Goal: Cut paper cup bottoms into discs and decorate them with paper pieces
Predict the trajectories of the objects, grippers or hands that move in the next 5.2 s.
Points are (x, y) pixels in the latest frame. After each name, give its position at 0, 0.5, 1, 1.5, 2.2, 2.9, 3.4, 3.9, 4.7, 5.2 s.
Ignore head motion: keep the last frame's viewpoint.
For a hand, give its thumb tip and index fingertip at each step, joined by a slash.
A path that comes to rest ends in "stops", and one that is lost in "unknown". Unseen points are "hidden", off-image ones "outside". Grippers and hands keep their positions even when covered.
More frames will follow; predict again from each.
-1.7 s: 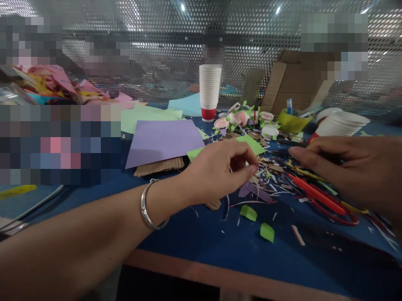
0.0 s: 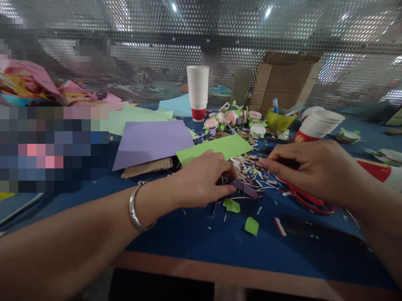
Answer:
bright green paper sheet: (214, 149) (214, 149) (214, 149) (214, 149) (221, 148) (217, 123) (178, 118) (173, 122) (161, 132) (161, 132)
brown cardboard scrap: hidden hidden hidden hidden hidden hidden (224, 137) (224, 137) (234, 124) (213, 138)
left hand: (236, 187)/(234, 180) (236, 183)/(236, 180) (229, 159)/(231, 159) (238, 189)/(239, 182) (216, 158)/(211, 137) (196, 118)/(199, 117) (164, 120)/(165, 105) (183, 129)/(185, 126) (228, 119)/(231, 121) (206, 142)/(214, 127)
right hand: (262, 164)/(269, 173) (259, 165)/(278, 176) (257, 171)/(258, 175) (262, 157)/(264, 162) (269, 153)/(271, 158) (272, 150)/(274, 155) (271, 151)/(273, 156) (271, 151)/(276, 157) (282, 143)/(284, 150) (286, 140)/(291, 148)

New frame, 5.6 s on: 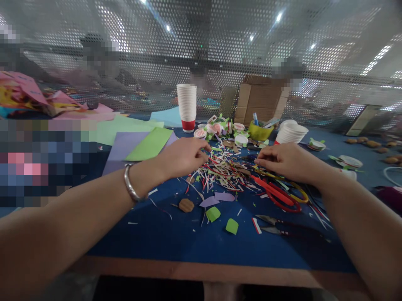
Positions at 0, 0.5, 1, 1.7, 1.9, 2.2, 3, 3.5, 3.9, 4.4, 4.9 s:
left hand: (208, 156)/(211, 153) (240, 166)/(239, 168) (217, 159)/(214, 162) (197, 160)/(195, 161) (196, 168)/(196, 169) (197, 180)/(200, 184) (178, 142)/(186, 139) (168, 168)/(171, 146) (184, 141)/(178, 123) (191, 86)/(188, 88) (191, 90)/(189, 80)
right hand: (255, 161)/(260, 167) (256, 162)/(262, 168) (258, 160)/(262, 165) (255, 167)/(264, 173) (254, 168)/(269, 176) (254, 180)/(273, 186) (258, 187)/(276, 189) (259, 185)/(275, 191) (256, 179)/(268, 183) (257, 165)/(264, 169) (257, 167)/(262, 170)

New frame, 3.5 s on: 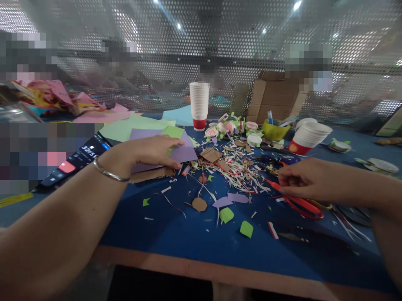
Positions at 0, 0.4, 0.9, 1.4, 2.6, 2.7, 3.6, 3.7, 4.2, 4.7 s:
red and white paper cup: hidden hidden hidden hidden (219, 87) (225, 135) (227, 166) (226, 167) (208, 144) (227, 152)
red and white paper cup: hidden hidden hidden hidden hidden hidden (248, 160) (247, 161) (251, 150) (245, 154)
left hand: (181, 166)/(182, 144) (196, 140)/(190, 121) (204, 84)/(200, 85) (203, 87)/(201, 77) (217, 68)/(216, 74) (235, 117)/(225, 124) (239, 175)/(236, 147) (237, 175)/(236, 149) (214, 131)/(211, 137) (233, 159)/(225, 147)
right hand: (275, 187)/(292, 194) (273, 181)/(285, 185) (273, 166)/(281, 171) (273, 168)/(279, 172) (276, 154)/(275, 154) (276, 151)/(273, 144) (252, 174)/(257, 184) (250, 176)/(256, 188) (269, 151)/(270, 157) (273, 151)/(267, 143)

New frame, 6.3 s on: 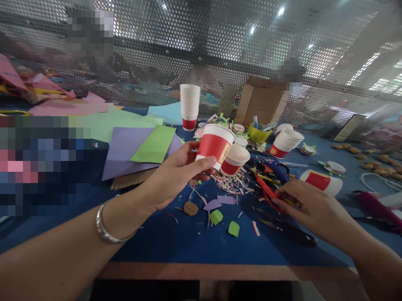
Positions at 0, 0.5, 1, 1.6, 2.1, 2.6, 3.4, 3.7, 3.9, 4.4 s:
red and white paper cup: (214, 148) (218, 152) (218, 151) (209, 142) (211, 144) (207, 138) (213, 141) (214, 142) (215, 142) (219, 144)
red and yellow scissors: (274, 191) (274, 191) (274, 193) (282, 192) (294, 181) (256, 165) (253, 184) (252, 186) (251, 186) (245, 190)
red-orange craft knife: (267, 191) (266, 192) (256, 198) (256, 199) (256, 199) (256, 199) hidden hidden hidden hidden
left hand: (218, 157)/(211, 149) (222, 164)/(214, 150) (223, 164)/(214, 149) (213, 152)/(205, 145) (212, 153)/(210, 148) (204, 145)/(205, 135) (213, 156)/(198, 139) (214, 157)/(200, 140) (216, 158)/(201, 139) (216, 159)/(206, 139)
right hand: (276, 198)/(278, 200) (272, 194)/(275, 198) (264, 195)/(272, 201) (282, 193)/(277, 183) (301, 194)/(284, 182) (262, 170)/(240, 161) (283, 208)/(237, 184) unknown

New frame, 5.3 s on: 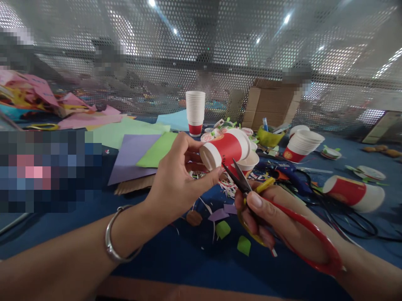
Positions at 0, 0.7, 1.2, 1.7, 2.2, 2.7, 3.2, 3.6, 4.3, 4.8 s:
red and white paper cup: (225, 150) (227, 148) (242, 156) (243, 157) (250, 160) (248, 156) (249, 163) (249, 160) (251, 159) (259, 161)
red and yellow scissors: (255, 199) (256, 201) (257, 194) (260, 200) (262, 205) (259, 205) (258, 210) (260, 212) (262, 207) (267, 217)
left hand: (225, 171)/(204, 152) (220, 172)/(206, 153) (235, 188)/(218, 157) (233, 191)/(225, 163) (234, 195)/(232, 168) (234, 161)/(218, 156) (241, 188)/(221, 171) (237, 191)/(224, 168) (240, 172)/(220, 161) (238, 201)/(237, 169)
right hand: (246, 197)/(237, 217) (239, 204)/(253, 235) (237, 194)/(245, 218) (227, 202)/(244, 228) (229, 203)/(246, 227) (226, 204)/(242, 217) (225, 212)/(234, 218) (228, 207)/(248, 229) (228, 204)/(248, 220) (231, 213)/(245, 229)

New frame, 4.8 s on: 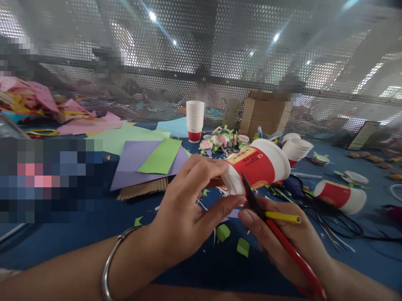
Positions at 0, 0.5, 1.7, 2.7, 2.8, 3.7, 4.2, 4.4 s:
red and white paper cup: (256, 167) (252, 162) (249, 166) (251, 167) (252, 167) (241, 169) (245, 168) (246, 168)
red and yellow scissors: (264, 217) (263, 209) (261, 211) (261, 213) (261, 213) (258, 209) (260, 214) (260, 215)
left hand: (239, 202)/(237, 174) (240, 187)/(223, 161) (240, 188)/(220, 162) (237, 195)/(233, 166) (238, 195)/(234, 165) (236, 188)/(221, 175) (238, 195)/(225, 176) (235, 197)/(226, 173)
right hand: (232, 214)/(245, 229) (233, 209)/(251, 227) (232, 208)/(250, 227) (232, 209)/(249, 228) (232, 208)/(248, 227) (230, 209)/(237, 220) (232, 208)/(252, 232) (231, 210)/(252, 232)

